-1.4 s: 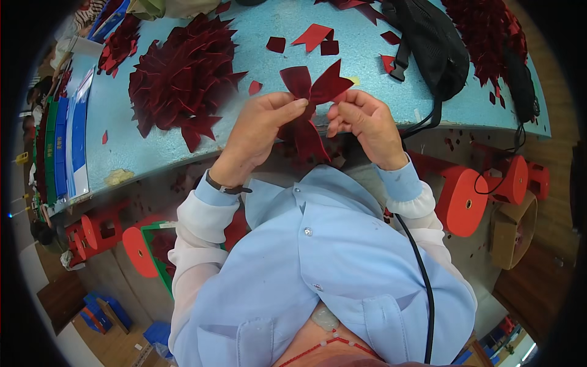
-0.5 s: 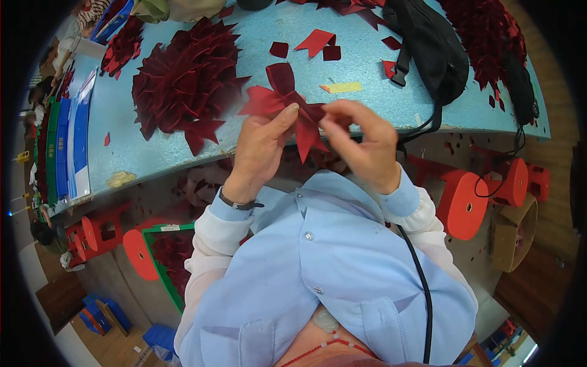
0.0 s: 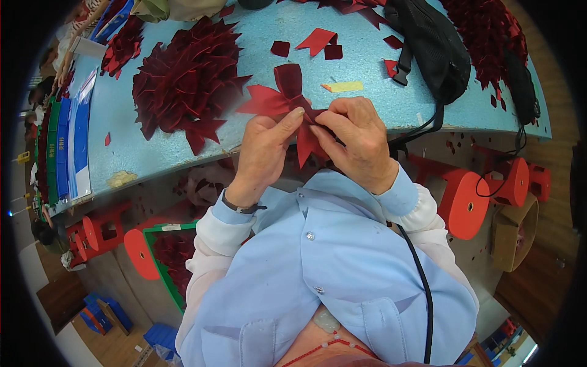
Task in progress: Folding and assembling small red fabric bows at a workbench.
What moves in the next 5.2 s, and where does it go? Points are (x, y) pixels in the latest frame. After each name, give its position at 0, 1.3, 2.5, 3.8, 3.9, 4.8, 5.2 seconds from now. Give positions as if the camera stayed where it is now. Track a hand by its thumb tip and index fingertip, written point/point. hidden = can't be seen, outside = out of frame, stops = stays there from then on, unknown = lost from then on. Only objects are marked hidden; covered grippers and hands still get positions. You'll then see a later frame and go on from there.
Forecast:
dark red velvet bow: (299, 108) (302, 114) (302, 113) (319, 113) (319, 113) (311, 113) (312, 114)
left hand: (294, 111)/(303, 110) (297, 114)/(312, 109) (294, 114)/(311, 112) (312, 129)/(308, 110) stops
right hand: (323, 126)/(325, 117) (321, 131)/(324, 126) (324, 130)/(327, 128) (325, 125)/(320, 117) (328, 124)/(321, 116) (331, 124)/(324, 124) (329, 122)/(328, 114)

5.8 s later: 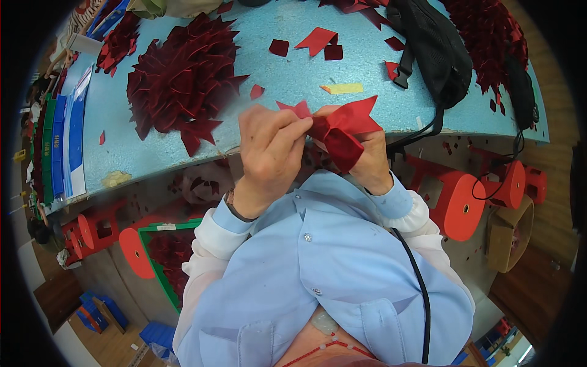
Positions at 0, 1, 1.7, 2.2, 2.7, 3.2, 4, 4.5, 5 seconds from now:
dark red velvet bow: (321, 127) (312, 118) (315, 128) (304, 121) (304, 124) (307, 124) (306, 116) (306, 116) (291, 108)
left hand: (298, 130)/(305, 118) (308, 135)/(307, 117) (313, 130)/(315, 117) (299, 115)/(303, 111) (301, 121)/(307, 121) (305, 119)/(311, 123) (302, 107)/(310, 113) (304, 109)/(309, 114) (286, 103)/(291, 99)
right hand: (323, 140)/(319, 122) (330, 128)/(330, 117) (330, 118)/(324, 112) (318, 135)/(317, 135) (320, 131)/(318, 135) (327, 133)/(325, 138) (326, 117)/(315, 120) (327, 119)/(317, 122) (352, 115)/(346, 111)

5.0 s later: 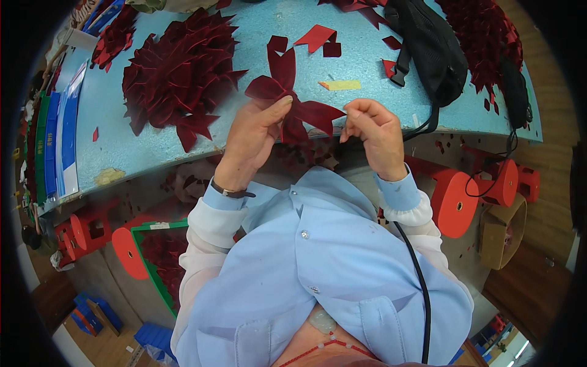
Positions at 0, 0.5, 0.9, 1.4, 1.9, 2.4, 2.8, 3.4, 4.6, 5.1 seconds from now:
dark red velvet bow: (290, 104) (298, 110) (297, 110) (296, 109) (306, 106) (306, 106) (293, 97) (284, 88) (304, 104) (306, 106)
left hand: (285, 99)/(289, 95) (295, 104)/(300, 99) (293, 101)/(300, 101) (291, 104)/(294, 97) (301, 106)/(294, 92) (304, 107)/(297, 94) (290, 98)/(284, 87) (278, 87)/(273, 78) (298, 99)/(302, 96) (303, 100)/(307, 96)
right hand: (350, 112)/(344, 108) (319, 115)/(317, 113) (322, 109)/(317, 112) (338, 102)/(330, 101) (333, 106)/(323, 92) (342, 96)/(335, 87) (341, 101)/(334, 98) (342, 108)/(334, 105) (326, 110)/(321, 107) (326, 113)/(321, 111)

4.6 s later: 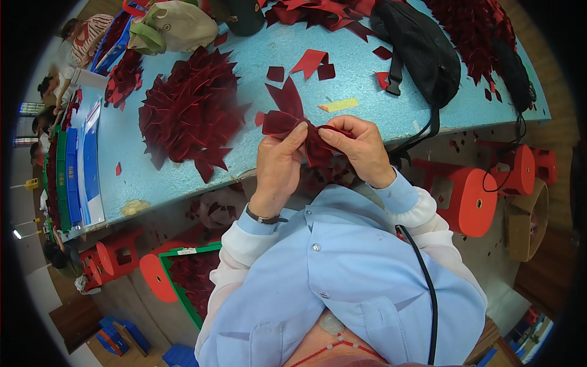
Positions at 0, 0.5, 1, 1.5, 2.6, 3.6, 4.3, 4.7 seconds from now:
dark red velvet bow: (305, 129) (307, 130) (305, 128) (299, 121) (300, 124) (304, 129) (325, 138) (337, 132)
left hand: (299, 126)/(303, 122) (304, 126)/(307, 121) (305, 128)/(302, 118) (297, 121)/(296, 117) (296, 124)/(295, 118) (295, 123)/(296, 119) (323, 138)/(320, 121) (323, 152)/(325, 147)
right hand: (326, 132)/(322, 130) (327, 135)/(323, 134) (347, 123)/(345, 118) (332, 146)/(329, 144) (323, 154)/(326, 152) (332, 138)/(332, 137) (328, 123)/(324, 122) (331, 122)/(330, 120)

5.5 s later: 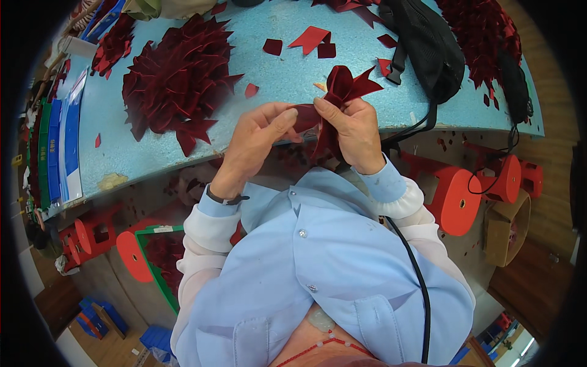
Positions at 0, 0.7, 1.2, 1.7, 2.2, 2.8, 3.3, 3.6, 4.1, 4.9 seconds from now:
dark red velvet bow: (330, 106) (324, 112) (318, 121) (312, 123) (314, 117) (305, 109) (308, 119) (309, 124) (306, 122) (306, 132)
left hand: (300, 115)/(305, 116) (299, 119)/(302, 122) (315, 100)/(315, 94) (302, 92)/(306, 93) (305, 120)/(301, 103) (304, 124)/(308, 105) (300, 131)/(310, 111) (287, 118)/(293, 110) (287, 129)/(287, 120) (290, 135)/(292, 129)
right hand: (318, 106)/(315, 110) (310, 111)/(311, 119) (304, 119)/(304, 124) (313, 116)/(306, 117) (332, 103)/(315, 108) (327, 114)/(319, 108) (335, 115)/(331, 104) (331, 130)/(326, 118) (327, 125)/(324, 115) (322, 134)/(320, 119)

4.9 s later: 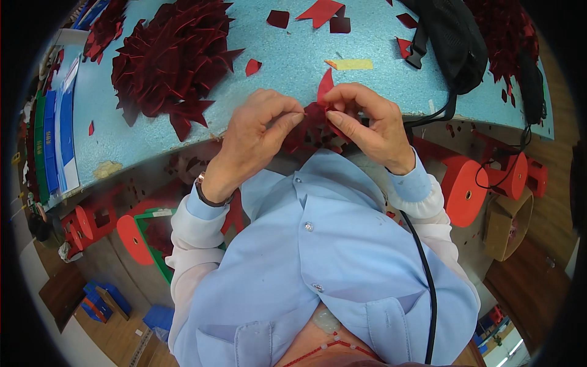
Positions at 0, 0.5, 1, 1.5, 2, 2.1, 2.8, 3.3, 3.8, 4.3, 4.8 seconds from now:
dark red velvet bow: (315, 116) (310, 126) (307, 121) (311, 117) (306, 118) (304, 118) (289, 112) (290, 114) stops
left hand: (296, 118)/(298, 112) (298, 128)/(295, 134) (285, 112)/(283, 105) (285, 120)/(282, 119) (285, 120)/(280, 120) (283, 116)/(278, 114) (297, 115)/(295, 106) (300, 110)/(300, 101) (292, 110)/(305, 114) (294, 109)/(310, 114) (304, 117)/(312, 114)
right hand: (333, 119)/(330, 101) (322, 137)/(319, 119) (319, 135)/(321, 115) (341, 122)/(344, 103) (324, 130)/(330, 119) (321, 131)/(328, 123) (311, 129)/(315, 125) (310, 131)/(311, 125) (308, 137)/(311, 135) (306, 143)/(309, 134) (320, 125)/(320, 122)

